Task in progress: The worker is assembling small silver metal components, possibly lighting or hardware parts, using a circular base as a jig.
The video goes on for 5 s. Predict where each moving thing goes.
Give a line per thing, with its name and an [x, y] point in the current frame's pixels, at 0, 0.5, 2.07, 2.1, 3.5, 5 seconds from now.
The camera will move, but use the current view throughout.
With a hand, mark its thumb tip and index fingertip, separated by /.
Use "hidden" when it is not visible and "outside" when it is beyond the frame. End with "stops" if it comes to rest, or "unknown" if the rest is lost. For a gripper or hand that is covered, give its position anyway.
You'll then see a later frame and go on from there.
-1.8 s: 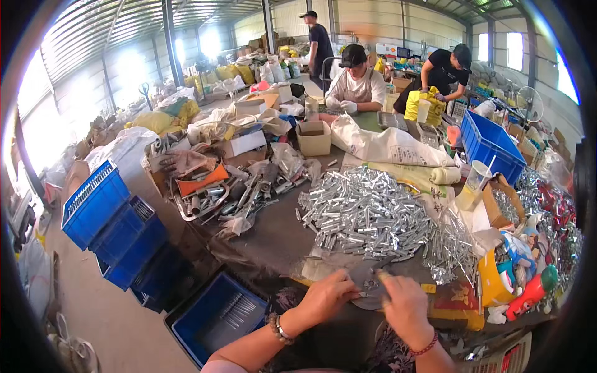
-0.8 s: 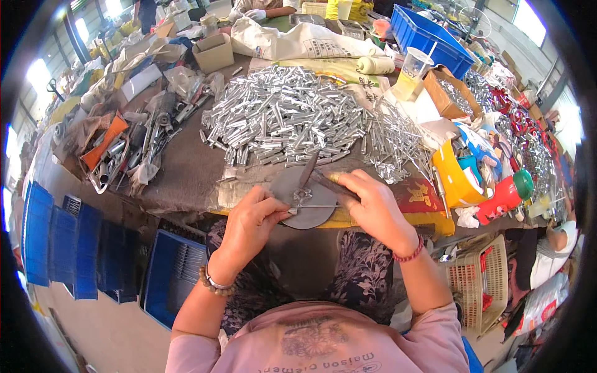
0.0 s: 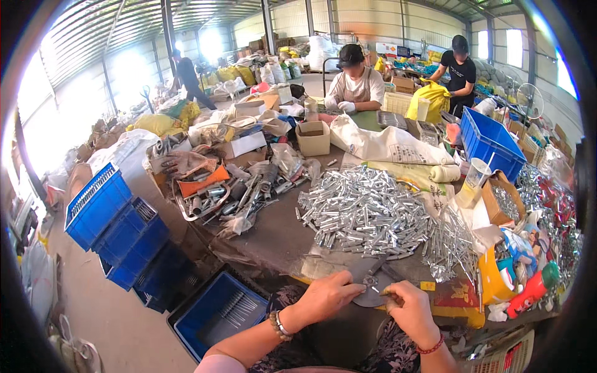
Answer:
small dark hammer: [391, 272] [391, 272] [391, 272] [391, 272] [391, 272] [379, 294]
silver socket with hinged rod: [372, 288] [366, 297] [372, 291] [372, 291] [354, 288] [356, 290]
left hand: [353, 295]/[362, 288] [353, 295]/[360, 286] [349, 293]/[356, 290] [349, 293]/[355, 290] [343, 289]/[345, 285] [348, 291]/[351, 284]
right hand: [386, 304]/[388, 293] [368, 302]/[369, 293] [392, 289]/[390, 280] [392, 290]/[390, 280] [374, 293]/[376, 285] [392, 313]/[385, 296]

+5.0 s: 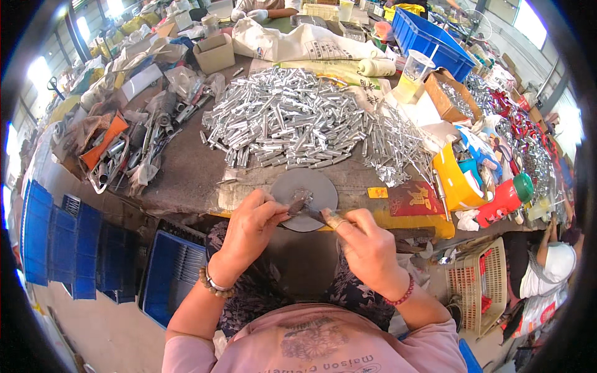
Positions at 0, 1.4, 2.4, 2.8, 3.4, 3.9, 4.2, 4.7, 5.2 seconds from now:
small dark hammer: [318, 215] [326, 186] [326, 186] [326, 186] [333, 191] [322, 204] [329, 186] [337, 188] [337, 188]
silver socket with hinged rod: [291, 214] [295, 211] [296, 212] [295, 213] [301, 209] [294, 213] [300, 214] [298, 226] [293, 227]
left hand: [282, 216]/[283, 208] [276, 215]/[288, 205] [278, 218]/[287, 209] [278, 219]/[287, 210] [284, 215]/[285, 205] [284, 217]/[283, 211] [286, 219]/[285, 210] [280, 221]/[278, 198] [281, 231]/[272, 209]
right hand: [343, 235]/[327, 215] [330, 215]/[331, 208] [327, 215]/[324, 206] [322, 216]/[319, 210] [345, 206]/[339, 185] [341, 222]/[327, 203] [338, 212]/[327, 198] [311, 251]/[314, 238] [302, 266]/[305, 253]

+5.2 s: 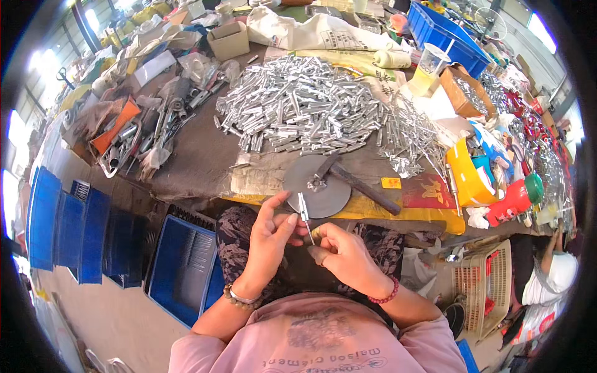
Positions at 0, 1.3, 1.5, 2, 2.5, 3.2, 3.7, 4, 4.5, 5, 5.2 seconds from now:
silver socket with hinged rod: [305, 214] [194, 271] [195, 270] [194, 269] [198, 269] [198, 268] [199, 269] [181, 273] hidden hidden hidden
left hand: [293, 217]/[285, 195] [189, 267]/[185, 268] [188, 265]/[187, 268] [187, 265]/[187, 267] [187, 265]/[187, 266] [191, 264]/[189, 265] [184, 268]/[185, 267] [160, 277]/[163, 277] [246, 166]/[242, 156] [259, 153]/[254, 142] [258, 155]/[254, 147]
right hand: [312, 253]/[316, 240] [348, 201]/[351, 186] stops

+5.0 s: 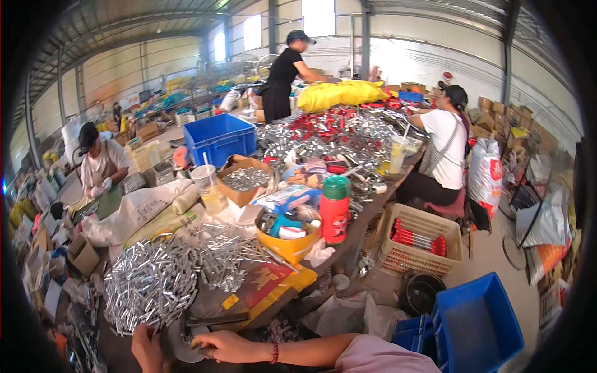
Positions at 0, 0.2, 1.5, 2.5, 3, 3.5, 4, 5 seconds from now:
left hand: [155, 336]/[146, 330] [155, 338]/[148, 334] [190, 357]/[184, 351] [184, 362]/[178, 356] [190, 355]/[186, 350] [193, 354]/[187, 348] [191, 355]/[186, 349] [187, 354]/[184, 351]
right hand: [205, 353]/[193, 344] [207, 354]/[195, 346] [223, 307]/[217, 299] [207, 346]/[209, 345] [216, 341]/[212, 339] [211, 340]/[210, 338] [237, 286]/[232, 283] [231, 296]/[226, 293]

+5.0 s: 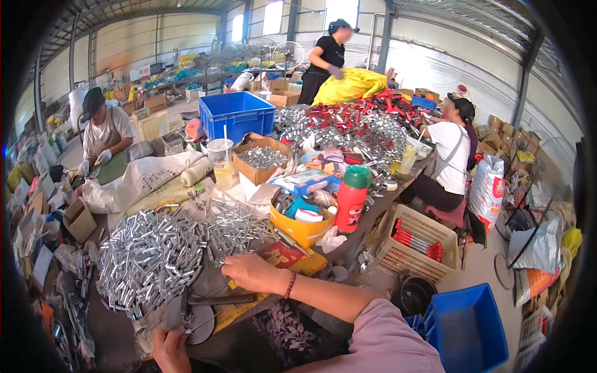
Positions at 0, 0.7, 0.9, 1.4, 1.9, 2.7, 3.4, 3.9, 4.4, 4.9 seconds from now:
small dark hammer: [213, 300] [213, 300] [213, 300] [213, 300] [213, 300] [196, 304] [204, 320] [202, 307] [212, 304] [212, 304]
silver metal socket: [187, 332] [186, 332] hidden hidden hidden [188, 333] [192, 331] [195, 331] [196, 335] [181, 346]
thin silver metal rod: [202, 325] [202, 323] hidden hidden hidden [203, 325] [208, 323] [212, 322] [223, 346] [218, 360]
left hand: [184, 337]/[181, 333] [185, 336]/[182, 333] [182, 336]/[180, 331] [183, 336]/[180, 327] [178, 338]/[179, 330] [185, 339]/[181, 334] [190, 336]/[185, 330] [190, 336]/[185, 329] [190, 346]/[176, 332] [187, 356]/[169, 346]
right hand: [234, 278]/[230, 274] [218, 288]/[214, 284] [196, 322]/[184, 315] [188, 329]/[170, 313] [190, 333]/[173, 321] [210, 309]/[194, 295] [220, 325]/[201, 322] [216, 317]/[204, 311] [231, 358]/[227, 348] [225, 359]/[210, 347]

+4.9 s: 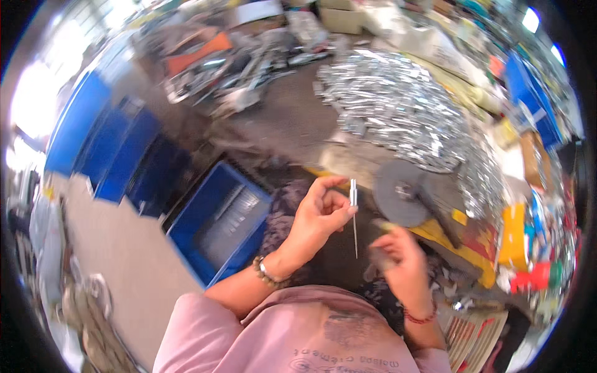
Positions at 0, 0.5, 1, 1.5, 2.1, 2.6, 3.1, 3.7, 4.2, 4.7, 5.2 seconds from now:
silver metal socket: [354, 193] [214, 221] [230, 217] hidden hidden hidden hidden hidden hidden hidden hidden
thin silver metal rod: [355, 236] [225, 236] [238, 229] hidden hidden hidden hidden hidden hidden hidden hidden
silver metal socket: hidden hidden hidden hidden [332, 122] [337, 138] [357, 156] [357, 162] [383, 194] [387, 201] [385, 200]
thin silver metal rod: hidden hidden hidden hidden hidden hidden hidden [500, 203] [493, 199] [416, 214] [400, 209]
left hand: [353, 210]/[343, 181] [215, 221]/[209, 215] [225, 215]/[216, 211] [254, 142]/[251, 137] [322, 127]/[327, 117] [325, 146]/[334, 134] [351, 160]/[358, 152] [349, 166]/[354, 159] [375, 195]/[381, 190] [379, 203]/[384, 193] [376, 201]/[381, 193]
right hand: [374, 250]/[379, 227] [432, 214]/[431, 205] [440, 219]/[443, 205] [417, 224]/[417, 209] [415, 233]/[420, 214] [491, 224]/[494, 217] [492, 233]/[497, 222] [497, 223]/[500, 213] [493, 218]/[497, 203] [427, 224]/[426, 216] [411, 219]/[413, 220]

